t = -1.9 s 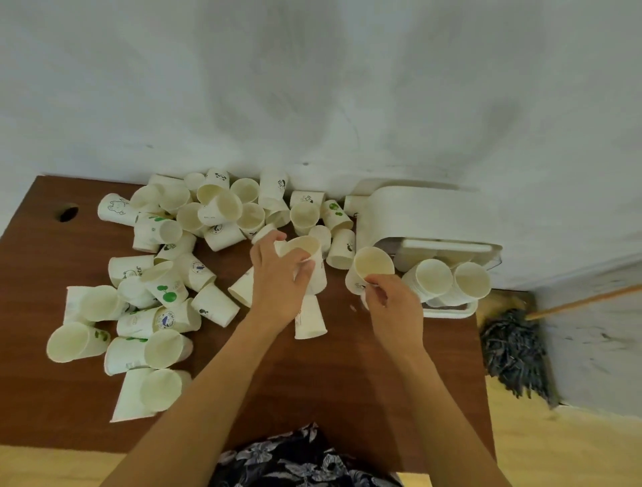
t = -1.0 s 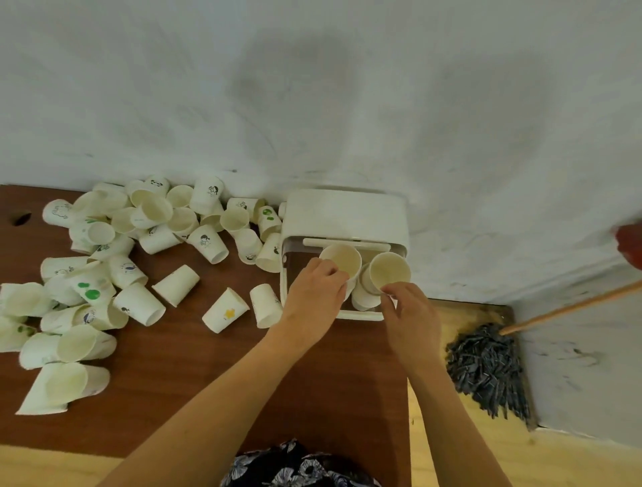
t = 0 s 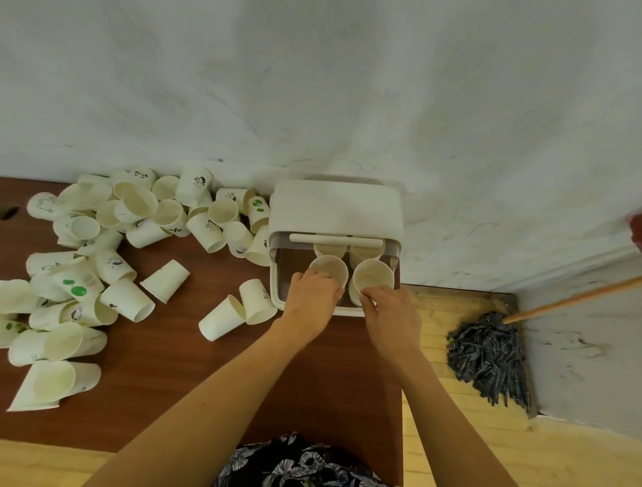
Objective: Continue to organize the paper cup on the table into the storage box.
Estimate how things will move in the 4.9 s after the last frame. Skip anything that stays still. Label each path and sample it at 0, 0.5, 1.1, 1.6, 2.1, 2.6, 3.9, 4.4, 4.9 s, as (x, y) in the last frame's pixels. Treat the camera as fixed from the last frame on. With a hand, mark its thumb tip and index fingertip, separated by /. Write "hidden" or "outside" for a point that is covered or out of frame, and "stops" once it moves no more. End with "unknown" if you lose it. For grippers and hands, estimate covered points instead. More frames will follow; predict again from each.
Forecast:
paper cup with yellow print: (222, 317) (222, 317) (238, 322) (254, 327) (233, 277) (297, 254) (328, 275) stops
paper cup with black print: (257, 301) (257, 301) (257, 301) (270, 305) (263, 286) (367, 273) (375, 277) stops
left hand: (341, 282)/(337, 286) (337, 286)/(335, 287) (238, 307)/(241, 293) (215, 311)/(218, 300) (172, 270)/(177, 265) (259, 281)/(264, 271) (337, 292)/(336, 287) (212, 281)/(215, 277) (156, 283)/(152, 270)
right hand: (367, 294)/(363, 294) (369, 289)/(364, 294) (286, 314)/(283, 312) (248, 308)/(262, 310) (233, 291)/(242, 282) (340, 289)/(347, 278) (364, 287)/(362, 285) (254, 277)/(252, 274) (233, 260)/(243, 246)

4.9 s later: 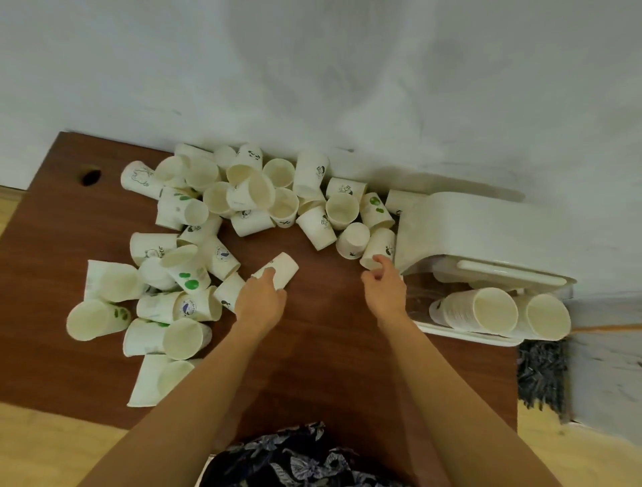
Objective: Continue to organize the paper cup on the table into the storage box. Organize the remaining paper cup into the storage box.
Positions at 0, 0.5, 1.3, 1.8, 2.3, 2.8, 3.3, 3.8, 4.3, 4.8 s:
white paper cup: (278, 271) (291, 257) (451, 286) (518, 304) (494, 307) (496, 305) (489, 308) hidden hidden hidden
paper cup with black print: (378, 248) (371, 255) (516, 314) (597, 321) (542, 314) (535, 310) (535, 313) hidden hidden hidden
tall stack of paper cups: (473, 311) (473, 311) (473, 311) (473, 311) (473, 311) (473, 311) (473, 311) (474, 299) (473, 281) (477, 282)
tall stack of paper cups: (535, 317) (535, 317) (535, 317) (535, 317) (535, 317) (535, 317) (535, 317) (535, 307) (530, 295) (534, 295)
left hand: (280, 286)/(270, 269) (285, 261)/(287, 248) (465, 315)/(471, 300) (537, 333)/(539, 324) (523, 325)/(514, 320) (528, 325)/(514, 330) (467, 336)/(457, 308) (485, 327)/(461, 288) (485, 299)/(457, 273) (491, 299)/(461, 272)
right hand: (368, 272)/(374, 255) (373, 261)/(377, 256) (537, 341)/(543, 319) (606, 354)/(599, 338) (550, 340)/(540, 334) (534, 334)/(533, 341) (544, 352)/(561, 333) (502, 322)/(532, 298) (498, 306)/(526, 290) (505, 305)/(529, 286)

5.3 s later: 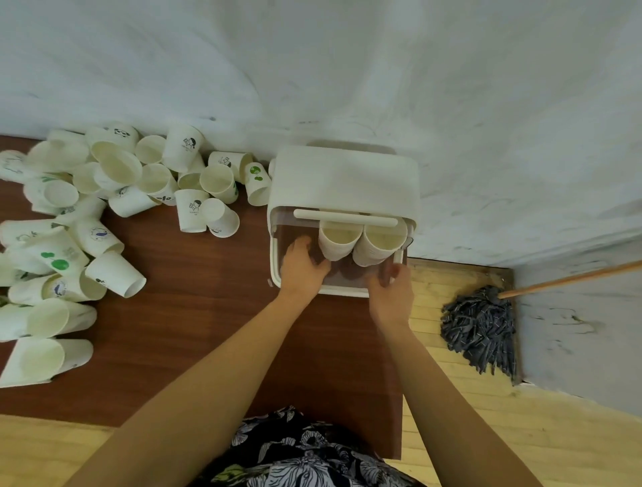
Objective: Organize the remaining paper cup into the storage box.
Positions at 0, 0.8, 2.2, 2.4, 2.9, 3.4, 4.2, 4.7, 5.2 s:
paper cup with black print: (191, 210) (191, 210) (180, 240) (179, 245) (218, 242) (295, 254) (289, 263) (276, 261) hidden
white paper cup: (220, 218) (220, 218) (218, 257) (218, 260) (272, 258) (338, 267) (315, 260) (297, 255) (297, 250)
left hand: (330, 261)/(314, 242) (185, 237)/(179, 215) (173, 253)/(175, 249) (173, 258)/(176, 254) (211, 263)/(214, 254) (289, 271)/(292, 267) (277, 280)/(282, 269) (265, 275)/(268, 266) (265, 267)/(268, 257)
right hand: (367, 273)/(385, 265) (220, 244)/(227, 225) (210, 253)/(212, 231) (207, 250)/(212, 245) (263, 273)/(268, 266) (333, 291)/(335, 284) (306, 289)/(309, 281) (288, 282)/(288, 274) (289, 271)/(290, 269)

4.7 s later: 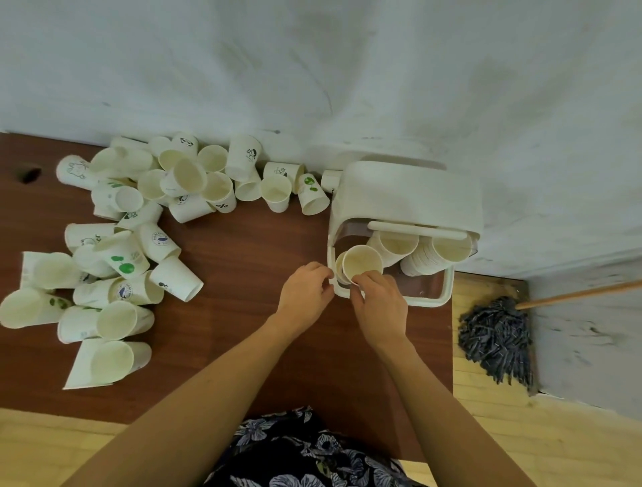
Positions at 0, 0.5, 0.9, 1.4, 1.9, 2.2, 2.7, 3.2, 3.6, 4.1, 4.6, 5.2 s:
white paper cup: (220, 191) (220, 191) (220, 191) (220, 191) (220, 191) (220, 191) (231, 207) (270, 240) (295, 253) (325, 248) (355, 264) (353, 269)
paper cup with green leaves: (277, 192) (277, 192) (277, 192) (277, 192) (277, 192) (277, 192) (275, 198) (331, 246) (357, 263) (359, 269) hidden hidden
left hand: (331, 282)/(332, 274) (331, 275)/(333, 266) (333, 277)/(334, 268) (302, 277)/(303, 271) (230, 221)/(227, 207) (223, 209)/(220, 194) (224, 211)/(226, 207) (265, 254)/(265, 242) (295, 269)/(294, 259) (327, 268)/(328, 261) (356, 279)/(358, 278) (336, 269)/(338, 263)
right hand: (355, 290)/(355, 283) (353, 279)/(352, 277) (347, 286)/(352, 279) (328, 284)/(328, 282) (276, 227)/(276, 221) (271, 211)/(273, 196) (272, 210)/(272, 205) (323, 268)/(325, 261) (354, 287)/(353, 280) (357, 292)/(353, 291) (386, 295)/(381, 282) (361, 273)/(355, 265)

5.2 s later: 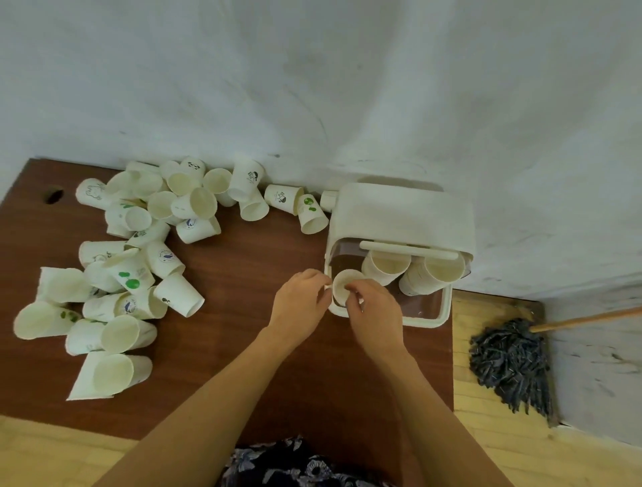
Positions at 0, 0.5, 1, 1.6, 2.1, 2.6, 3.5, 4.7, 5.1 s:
white paper cup: (254, 207) (254, 207) (254, 207) (254, 207) (262, 211) (271, 215) (322, 267) hidden hidden
paper cup with black print: (329, 201) (329, 201) (337, 197) (341, 201) (298, 192) (301, 205) (378, 296) (357, 281) (349, 280)
paper cup with panda print: (284, 198) (284, 198) (282, 193) (291, 204) (278, 219) (279, 197) stops
left hand: (329, 287)/(331, 281) (260, 222)/(262, 215) (284, 207)/(292, 184) (279, 215)/(287, 192) (270, 225)/(274, 195) (270, 225)/(268, 219) (324, 292)/(328, 283) (313, 289)/(318, 283) (278, 269)/(283, 264)
right hand: (353, 291)/(347, 284) (289, 224)/(302, 210) (298, 206)/(313, 199) (303, 197)/(318, 191) (293, 194)/(289, 180) (290, 207)/(293, 197) (361, 316)/(366, 302) (348, 300)/(347, 301) (323, 284)/(323, 281)

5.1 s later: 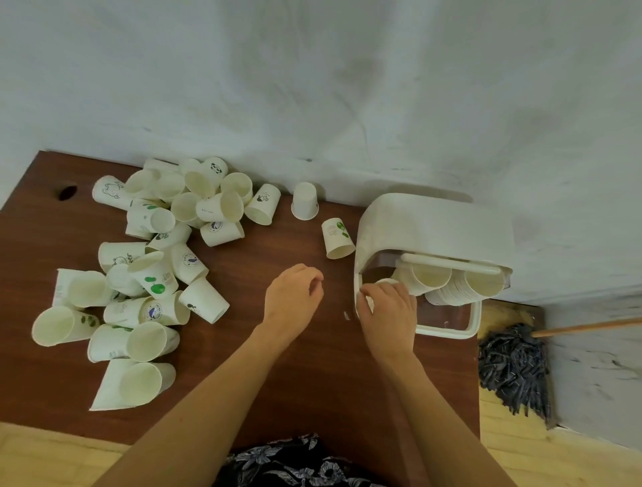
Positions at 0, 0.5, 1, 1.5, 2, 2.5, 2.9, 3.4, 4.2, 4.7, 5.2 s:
paper cup with green leaves: (337, 238) (339, 237) (337, 238) (320, 249) (358, 289) (427, 292) (446, 292) (428, 291) (383, 291) hidden hidden
white paper cup: (220, 208) (220, 208) (218, 207) (245, 227) (309, 272) (386, 289) (394, 292) (387, 297) hidden hidden hidden
short stack of paper cups: (381, 295) (381, 295) (381, 295) (381, 295) (381, 295) (381, 295) (381, 295) (381, 295) (385, 296) (376, 266) (377, 270)
left hand: (317, 280)/(321, 274) (239, 231)/(239, 213) (222, 224)/(217, 205) (245, 236)/(241, 236) (310, 284)/(307, 275) (389, 312)/(389, 302) (400, 309)/(399, 307) (397, 310)/(394, 311) (392, 314)/(381, 279) (416, 297)/(405, 264) (421, 299)/(417, 270)
right hand: (362, 296)/(362, 293) (322, 247)/(330, 242) (328, 242)/(329, 239) (317, 260)/(324, 253) (365, 310)/(366, 304) (435, 320)/(437, 313) (465, 323)/(467, 314) (448, 321)/(448, 311) (394, 313)/(387, 306) (427, 292)/(448, 268) (443, 298)/(451, 281)

